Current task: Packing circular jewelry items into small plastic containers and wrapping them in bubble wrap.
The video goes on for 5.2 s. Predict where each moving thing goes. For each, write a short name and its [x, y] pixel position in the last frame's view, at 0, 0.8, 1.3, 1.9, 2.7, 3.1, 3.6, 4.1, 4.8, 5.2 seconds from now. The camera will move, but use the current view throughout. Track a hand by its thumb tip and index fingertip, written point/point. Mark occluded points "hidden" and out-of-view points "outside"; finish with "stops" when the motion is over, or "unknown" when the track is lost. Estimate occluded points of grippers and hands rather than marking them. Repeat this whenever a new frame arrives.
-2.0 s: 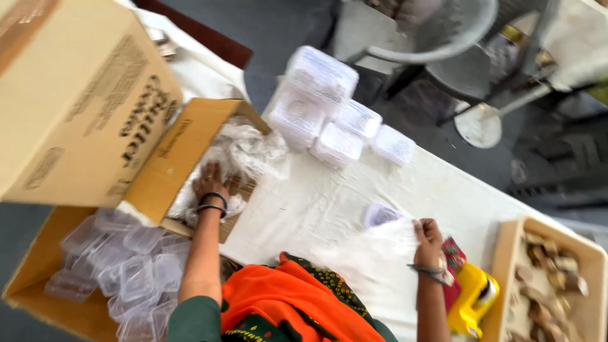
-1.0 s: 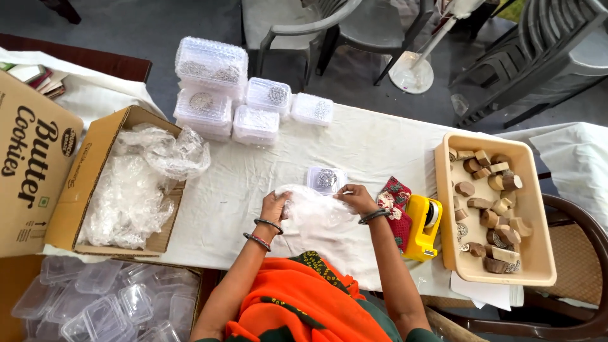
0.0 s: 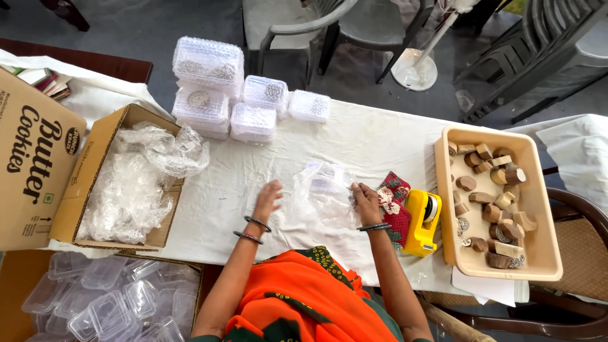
bubble wrap sheet: [321, 195] [312, 199] [314, 201] [313, 208] [298, 218] [298, 218] [318, 207] [334, 211] [329, 212] [324, 211]
left hand: [278, 187]/[277, 182] [274, 179]/[268, 177] [298, 195]/[304, 196] [280, 185]/[278, 184] [287, 213]/[291, 209] [291, 209]/[296, 201] [260, 205]/[261, 203] [328, 211]/[326, 192] [317, 197]/[322, 197] [309, 194]/[315, 186]
right hand: [354, 185]/[350, 193] [358, 191]/[355, 193] [347, 190]/[343, 193] [360, 201]/[362, 204] [317, 222]/[323, 198] [317, 218]/[313, 216] [376, 183]/[372, 187] [350, 173]/[348, 184] [361, 176]/[357, 183] [366, 177]/[363, 184]

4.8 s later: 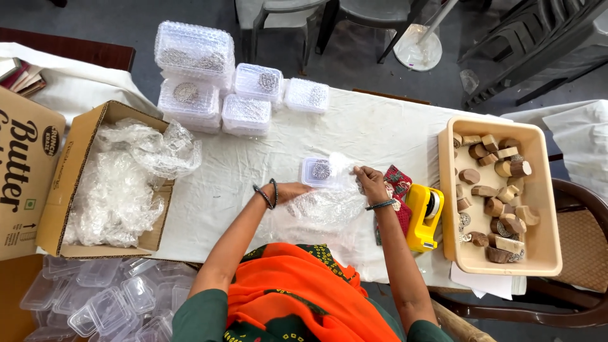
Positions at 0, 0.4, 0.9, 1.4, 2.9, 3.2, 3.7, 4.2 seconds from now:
bubble wrap sheet: [323, 204] [318, 202] [328, 187] [316, 184] [313, 188] [314, 180] [314, 181] [314, 187]
small plastic container with round item: [321, 171] [321, 171] [321, 171] [321, 171] [321, 171] [321, 171] [317, 174] [317, 186]
left hand: [311, 189]/[316, 188] [302, 185]/[308, 176] [302, 148]/[311, 143] [301, 147]/[309, 139] [309, 183]/[302, 150] [309, 166]/[303, 145] [303, 196]/[308, 158] [291, 163]/[289, 183]
right hand: [356, 167]/[352, 175] [361, 167]/[358, 174] [371, 159]/[370, 163] [319, 184]/[320, 176] [326, 178]/[326, 167] [329, 165]/[330, 156] [326, 195]/[335, 158] [344, 181]/[340, 189]

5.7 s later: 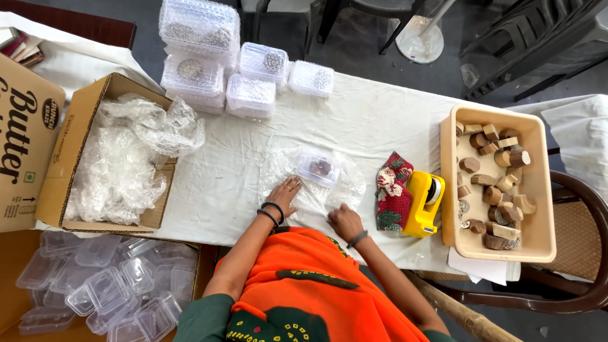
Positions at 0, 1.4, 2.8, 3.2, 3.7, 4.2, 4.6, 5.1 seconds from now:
bubble wrap sheet: [312, 182] [310, 181] [311, 189] [310, 190] [310, 179] [304, 176] [304, 176] [295, 175]
left hand: [296, 207]/[301, 182] [305, 176]/[326, 167] [297, 186]/[310, 175] [295, 186]/[309, 174] [316, 191]/[308, 179] [286, 161]/[283, 160] [293, 206]/[301, 176] [260, 161]/[257, 164]
right hand: [331, 219]/[334, 219] [336, 186]/[334, 178] [335, 208]/[330, 191] [314, 228]/[313, 214] [324, 174]/[325, 172] [325, 165]/[328, 168] stops

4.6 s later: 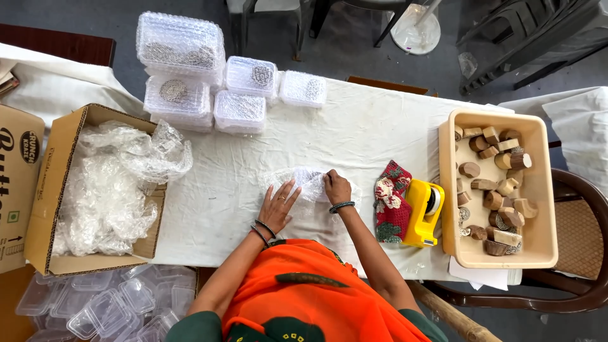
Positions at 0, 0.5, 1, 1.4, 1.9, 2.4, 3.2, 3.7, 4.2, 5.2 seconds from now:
left hand: [292, 218]/[299, 187] [257, 171]/[254, 175] [314, 204]/[318, 183] [311, 202]/[318, 182] [307, 202]/[318, 181] [302, 194]/[319, 183] [299, 192]/[319, 182] [301, 191]/[320, 181] stops
right hand: [324, 174]/[328, 176] [323, 173]/[327, 177] [323, 173]/[327, 178] [346, 205]/[349, 193] [337, 208]/[332, 193] [369, 199]/[365, 189] [389, 197]/[390, 191] [358, 206]/[349, 199] [344, 206]/[339, 197] [332, 179]/[335, 169]

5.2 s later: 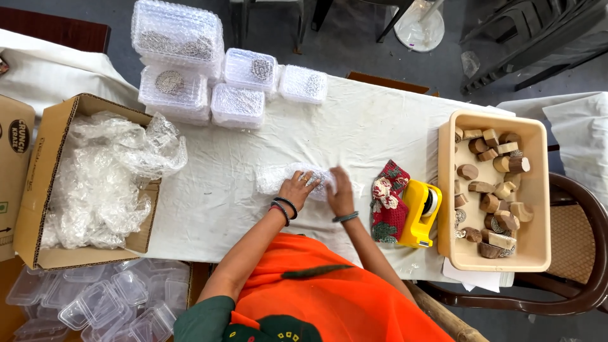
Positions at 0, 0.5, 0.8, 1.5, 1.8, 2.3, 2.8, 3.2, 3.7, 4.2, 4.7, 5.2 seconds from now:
left hand: [300, 191]/[318, 179] [301, 179]/[303, 162] [305, 172]/[302, 171] [316, 220]/[318, 192] [308, 236]/[320, 210] [267, 179]/[269, 176] [258, 174]/[255, 165] [302, 200]/[306, 187] [299, 190]/[301, 187] [297, 194]/[299, 182] [299, 189]/[295, 186] [299, 185]/[295, 174]
right hand: [329, 179]/[333, 169] [321, 185]/[323, 173] [324, 183]/[325, 177] [331, 177]/[332, 177] [331, 177]/[333, 178] [334, 181]/[330, 181] [322, 190]/[324, 180] [321, 190]/[322, 180] [319, 194]/[323, 181] [323, 191]/[325, 189] [321, 188]/[324, 188] [321, 185]/[331, 184]

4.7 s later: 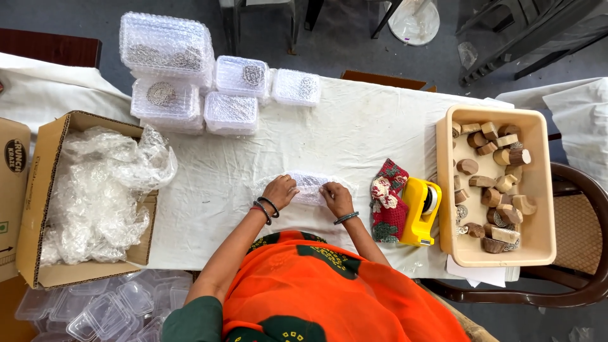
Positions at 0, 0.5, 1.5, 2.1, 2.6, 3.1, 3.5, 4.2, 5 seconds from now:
bubble wrap sheet: [306, 188] [306, 187] [303, 188] [291, 185] [293, 184] [302, 188] [303, 187] [306, 188] [309, 185]
left hand: [298, 190]/[294, 187] [298, 186]/[293, 175] [296, 184]/[285, 184] [267, 176]/[260, 172] [303, 215]/[303, 193] [298, 201]/[299, 181] [292, 188]/[295, 185] [288, 188]/[296, 184] [287, 184]/[296, 182]
right hand: [320, 188]/[323, 188] [320, 185]/[330, 184] [312, 187]/[313, 184] [314, 182]/[318, 168] [314, 182]/[318, 168] [320, 181]/[321, 167] [320, 182]/[320, 177] [323, 182]/[326, 175] [390, 327]/[387, 320]

